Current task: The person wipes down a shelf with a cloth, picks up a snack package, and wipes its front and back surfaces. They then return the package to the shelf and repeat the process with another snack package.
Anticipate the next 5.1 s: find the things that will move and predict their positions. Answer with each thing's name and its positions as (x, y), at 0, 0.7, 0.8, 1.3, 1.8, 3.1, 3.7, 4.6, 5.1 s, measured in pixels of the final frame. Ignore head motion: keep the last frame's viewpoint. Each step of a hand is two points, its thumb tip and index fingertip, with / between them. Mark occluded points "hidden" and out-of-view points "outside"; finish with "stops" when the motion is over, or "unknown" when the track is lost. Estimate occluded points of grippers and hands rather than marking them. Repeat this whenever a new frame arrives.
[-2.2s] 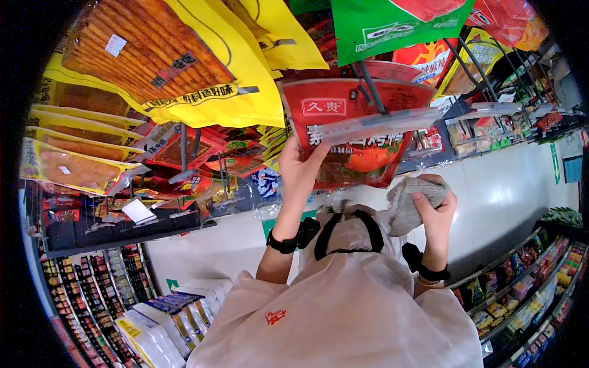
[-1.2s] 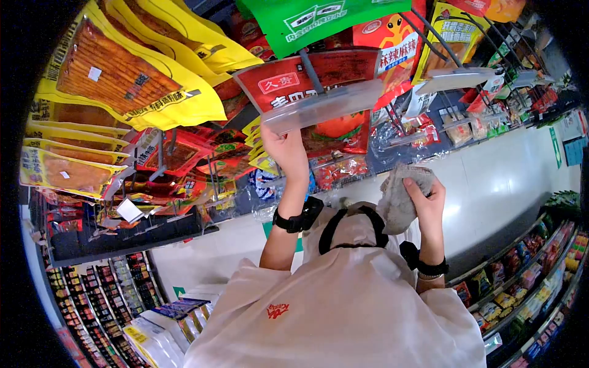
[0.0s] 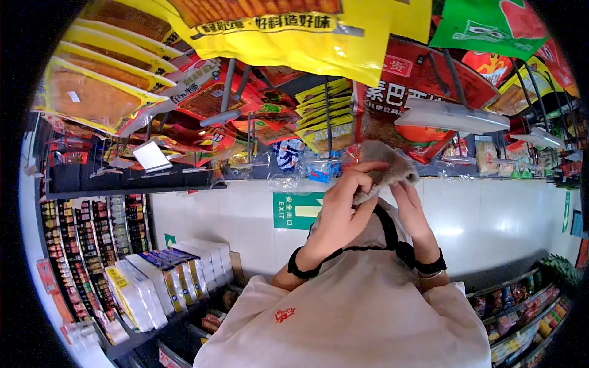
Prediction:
gray cleaning cloth: (385, 168) (396, 192) (400, 193) (413, 201) hidden hidden hidden (396, 193) (368, 194)
red snack package: hidden hidden hidden (281, 75) (285, 85) (265, 136) (267, 154) (333, 190) (311, 186)
left hand: (371, 195)/(363, 191) (285, 114)/(274, 93) (278, 98)/(264, 76) (270, 51)/(252, 45) (266, 51)/(260, 45) (207, 142)/(219, 133) (209, 160)/(220, 150) (285, 186)/(296, 178) (272, 180)/(299, 174)
right hand: (394, 179)/(388, 165) (409, 207)/(421, 180) (414, 212)/(431, 184) (428, 213)/(445, 190) unknown

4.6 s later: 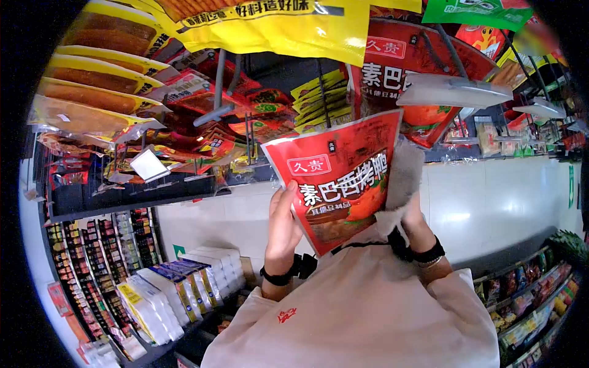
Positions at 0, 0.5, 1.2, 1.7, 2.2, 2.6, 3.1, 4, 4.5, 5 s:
gray cleaning cloth: (403, 179) (375, 184) (374, 198) (292, 177) (272, 203) (287, 181) (266, 189) (343, 183) (297, 179) (278, 197)
red snack package: (339, 182) (316, 181) (310, 180) (280, 180) (280, 158) (283, 174) (260, 163) (282, 175) (282, 145) (278, 138)
left hand: (289, 183)/(300, 174) (276, 179)/(303, 170) (266, 165)/(284, 153) (252, 176)/(286, 158) (230, 156)/(259, 143) (246, 169)/(282, 155) (237, 171)/(270, 157) (236, 189)/(282, 179) (261, 201)/(275, 200) (246, 187)/(267, 173)
right hand: (397, 171)/(395, 153) (372, 175)/(366, 167) (342, 200)/(348, 170) (276, 182)/(279, 140) (254, 231)/(249, 192) (270, 189)/(280, 146) (269, 189)/(285, 152) (352, 160)/(349, 152) (300, 181)/(323, 152) (269, 214)/(271, 175)

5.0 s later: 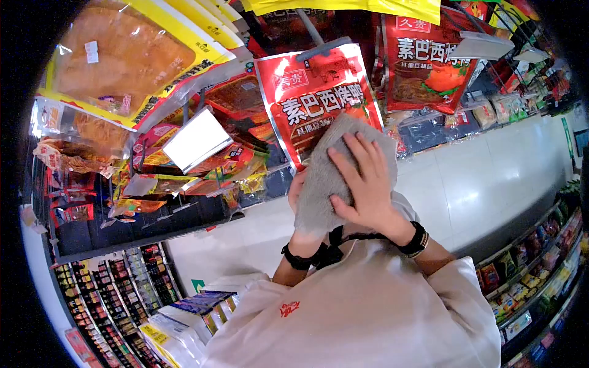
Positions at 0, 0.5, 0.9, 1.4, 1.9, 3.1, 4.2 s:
gray cleaning cloth: (342, 173) (382, 156) (395, 156) (374, 156) (354, 157) (282, 170) (267, 186)
red snack package: (324, 120) (324, 137) (341, 142) (332, 170) (324, 169) (276, 190) (255, 198)
left hand: (297, 176)/(316, 159) (314, 194)/(327, 169) (303, 187)/(325, 167) (307, 175)/(318, 157) (296, 163)/(314, 151) (270, 188)/(277, 188) (256, 205)/(259, 203)
right hand: (333, 195)/(333, 150) (382, 137)/(374, 127) (395, 134)/(382, 127) (371, 145)/(367, 133) (363, 180)/(353, 156) (280, 167)/(281, 151) (267, 189)/(256, 167)

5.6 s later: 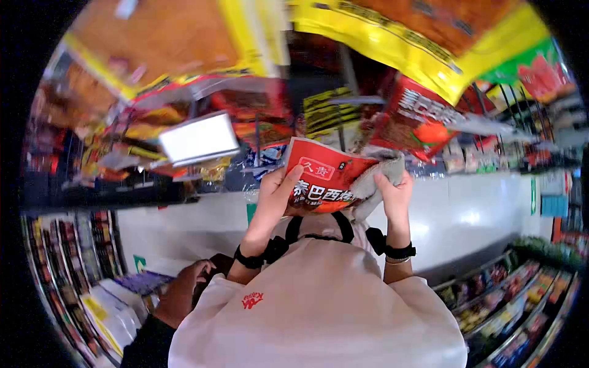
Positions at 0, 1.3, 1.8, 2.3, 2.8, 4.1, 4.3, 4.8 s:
gray cleaning cloth: (379, 180) (470, 243) (471, 202) (470, 202) (446, 235) (469, 189) stops
red snack package: (324, 182) (446, 199) (447, 193) (461, 193) (471, 220) (420, 136) (425, 135) (430, 128)
left hand: (298, 166)/(307, 169) (447, 189)/(449, 196) (452, 192)/(453, 197) (457, 195)/(457, 201) (458, 223)/(458, 221) (414, 102)/(411, 100) (413, 99)/(411, 97) (416, 96)/(415, 90)
right hand: (375, 174)/(378, 168) (477, 253)/(473, 240) (463, 203)/(484, 190) (467, 208)/(480, 194) (479, 212)/(477, 202) (472, 181)/(474, 177) stops

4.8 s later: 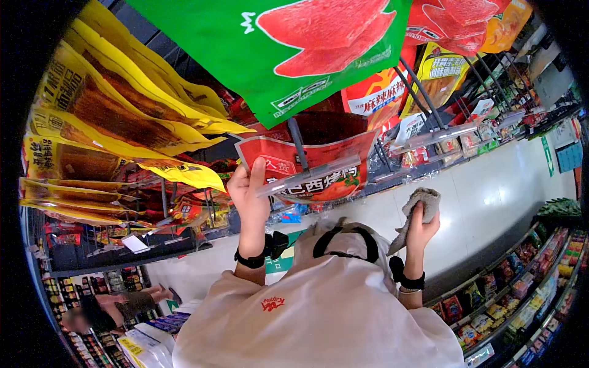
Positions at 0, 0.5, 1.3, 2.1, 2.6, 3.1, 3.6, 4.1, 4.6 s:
gray cleaning cloth: (418, 210) (413, 212) (413, 224) (413, 224) (402, 221) (394, 223) (375, 220) (358, 216) (366, 219)
red snack package: hidden hidden hidden hidden hidden (220, 186) (213, 189) (204, 209) (215, 222)
left hand: (259, 160)/(261, 150) (257, 152)/(264, 147) (189, 128)/(181, 123) (183, 126)/(176, 121) (188, 125)/(181, 120) (180, 157)/(173, 150) (172, 198)/(165, 188) (168, 220)/(163, 206) (177, 235)/(173, 222)
right hand: (420, 201)/(422, 195) (414, 203)/(416, 196) (415, 216)/(418, 209) (413, 219)/(415, 212) (403, 213)/(403, 207) (395, 215)/(395, 209) (375, 213)/(376, 206) (355, 209)/(356, 202) (365, 216)/(367, 204)

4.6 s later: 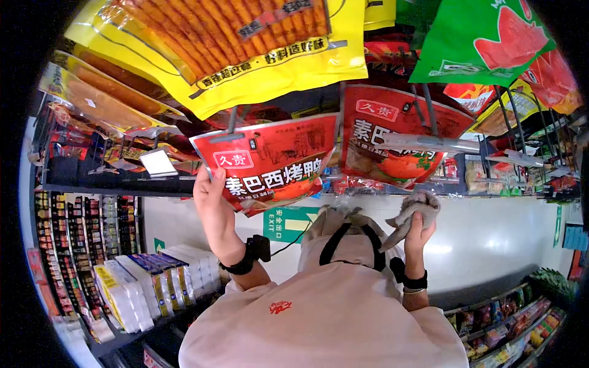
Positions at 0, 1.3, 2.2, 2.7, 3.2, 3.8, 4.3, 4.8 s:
gray cleaning cloth: (414, 213) (399, 269) (375, 277) (326, 267) (395, 244) (356, 224) (361, 229) (390, 258)
red snack package: (271, 166) (349, 250) (338, 247) (369, 237) (331, 240) (324, 216) (310, 234) (303, 227)
left hand: (219, 167)/(217, 151) (316, 237)/(343, 229) (334, 245)/(364, 248) (335, 236)/(376, 234) (332, 221)/(358, 229) (323, 218)/(322, 211) (305, 235)/(303, 229) (288, 211)/(290, 208)
right hand: (415, 210)/(420, 199) (408, 265)/(413, 249) (368, 291)/(429, 255) (305, 273)/(353, 245) (398, 242)/(411, 220) (356, 218)/(369, 205) (373, 218)/(365, 213) (431, 266)/(431, 234)

